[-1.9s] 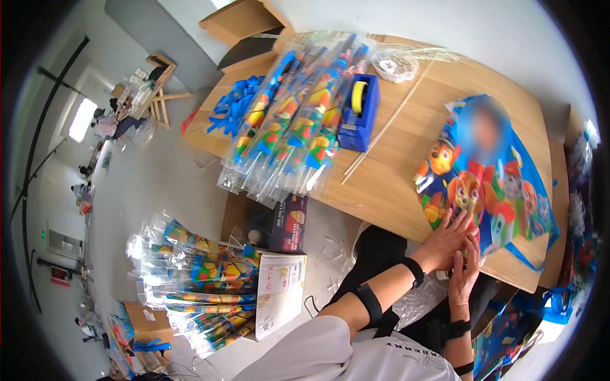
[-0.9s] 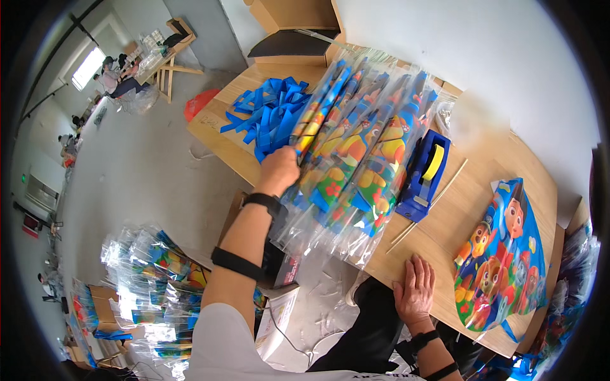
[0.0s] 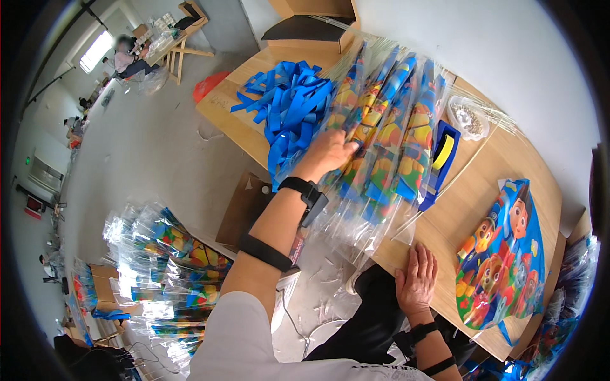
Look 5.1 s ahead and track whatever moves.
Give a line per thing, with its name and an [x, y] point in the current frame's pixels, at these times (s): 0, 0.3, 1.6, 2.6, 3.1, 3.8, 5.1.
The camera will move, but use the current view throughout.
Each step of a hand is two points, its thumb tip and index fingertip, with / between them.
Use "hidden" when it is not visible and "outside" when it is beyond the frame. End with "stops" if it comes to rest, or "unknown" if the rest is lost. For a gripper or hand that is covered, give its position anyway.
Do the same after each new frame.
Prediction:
bunch of rolled kites in clear sleeves: [370, 119] [364, 121] [358, 111] stops
blue ribbon strip: hidden hidden [270, 140] [519, 202] [446, 331] [451, 275] [453, 273]
left hand: [361, 146]/[346, 145] [369, 147]/[351, 124] [269, 125]/[268, 133] [504, 216]/[510, 206] [375, 365]/[372, 361] [460, 255]/[465, 241] [513, 159]/[506, 155]
right hand: [399, 272]/[414, 250] [402, 272]/[416, 248] [401, 271]/[415, 249] [442, 263]/[422, 250] [508, 289]/[498, 261] [430, 271]/[435, 277] [429, 274]/[433, 273]

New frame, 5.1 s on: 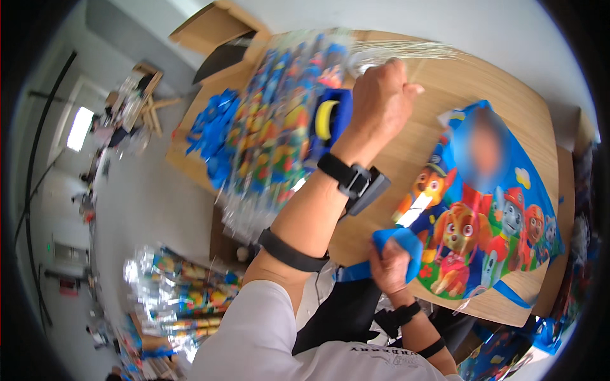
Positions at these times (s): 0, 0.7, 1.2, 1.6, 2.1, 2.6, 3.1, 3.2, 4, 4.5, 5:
blue ribbon strip: [402, 240] [402, 240] [402, 240] [401, 240] [400, 240] [397, 236] [410, 336] [418, 340] outside [426, 344] [410, 323]
blue ribbon strip: hidden [218, 161] [217, 165] [206, 158] [192, 111] [151, 27] [402, 293] [405, 301] [406, 359] [392, 346] [392, 346]
left hand: [409, 86]/[393, 87] [228, 169]/[219, 177] [213, 165]/[209, 165] [204, 152]/[199, 156] [172, 82]/[174, 81] [102, 1]/[108, 0] [380, 357]/[387, 348] [373, 357]/[380, 349] [370, 319]/[377, 309] [429, 337]/[429, 333] [410, 320]/[418, 307]
right hand: [372, 248]/[375, 246] [383, 242]/[384, 241] [381, 243]/[383, 242] [379, 242]/[380, 240] [378, 242]/[381, 243] [383, 229]/[381, 231] [434, 324]/[415, 299] [432, 333]/[421, 310] [469, 379]/[461, 372] [404, 349]/[400, 347] [409, 330]/[400, 330]

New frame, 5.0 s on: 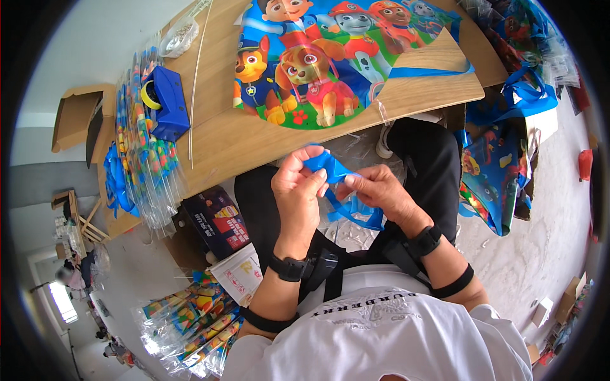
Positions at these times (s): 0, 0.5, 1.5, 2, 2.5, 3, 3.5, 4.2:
blue ribbon strip: [334, 171] [344, 154] [436, 168] [432, 164] [412, 181] [375, 164] [389, 156] [369, 180]
blue ribbon strip: [353, 211] [353, 211] hidden hidden [362, 190] [352, 194] [356, 181] [324, 181]
left hand: [323, 166]/[317, 148] [307, 164]/[304, 151] [357, 216]/[356, 213] [351, 215]/[350, 211] [337, 185]/[342, 183] [338, 246]/[337, 248] [346, 210]/[336, 210] [292, 154]/[306, 151]
right hand: [345, 182]/[341, 190] [391, 156]/[384, 169] [478, 128]/[468, 139] [472, 122]/[460, 136] [405, 140]/[409, 161] [361, 155]/[356, 152] [380, 150]/[376, 149] [353, 188]/[353, 190]

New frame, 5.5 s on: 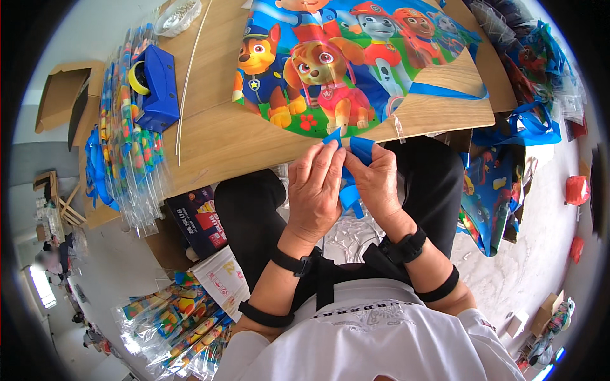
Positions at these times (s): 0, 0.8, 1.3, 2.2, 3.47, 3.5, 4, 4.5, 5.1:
blue ribbon strip: [361, 150] [358, 146] [358, 146] [357, 146] [387, 168] [387, 172] hidden hidden hidden
blue ribbon strip: [347, 186] [344, 178] [344, 179] [345, 179] [342, 180] [342, 179] [343, 182] [339, 172] [332, 168]
right hand: [340, 151]/[341, 154] [343, 148]/[348, 153] [343, 149]/[349, 155] [342, 149]/[353, 157] [371, 200]/[385, 196] [371, 192]/[386, 190] [350, 165]/[343, 137] [352, 160]/[337, 131] [355, 161]/[339, 129]

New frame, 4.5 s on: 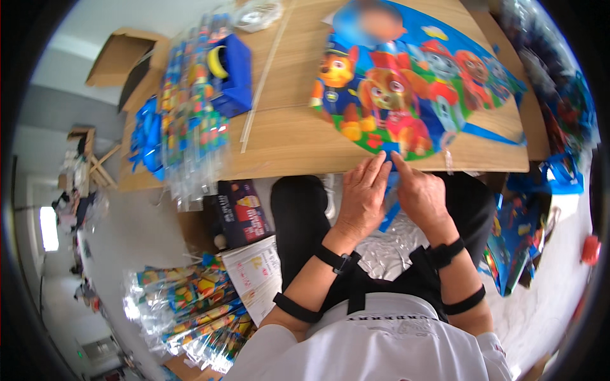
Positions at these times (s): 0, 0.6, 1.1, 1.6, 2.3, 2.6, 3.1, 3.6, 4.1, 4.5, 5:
blue ribbon strip: [392, 190] [380, 186] [379, 185] [380, 184] [382, 184] [383, 185] [390, 188] [403, 180] stops
left hand: [380, 187]/[388, 163] [201, 101]/[206, 100] [216, 90]/[213, 91] [219, 91]/[217, 88] [212, 99]/[209, 101] [220, 103]/[212, 109] [267, 105]/[270, 109] [384, 133]/[387, 137] [380, 137]/[381, 140] stops

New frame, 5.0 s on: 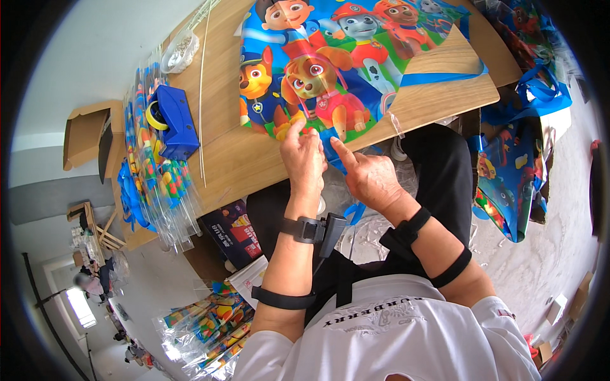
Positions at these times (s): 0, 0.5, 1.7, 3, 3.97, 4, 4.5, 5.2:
blue ribbon strip: hidden [357, 164] [367, 183] [373, 156] stops
blue ribbon strip: [337, 164] [339, 148] stops
left hand: [318, 128]/[323, 126] [299, 126]/[307, 133] [351, 180]/[363, 188] [335, 148]/[333, 144] [375, 173]/[364, 141] stops
right hand: [350, 170]/[336, 138] [364, 167]/[354, 147] [377, 164]/[352, 156] [362, 156]/[359, 172] [371, 148]/[361, 159] [372, 146]/[362, 157] [370, 139]/[368, 146] [371, 139]/[373, 149]

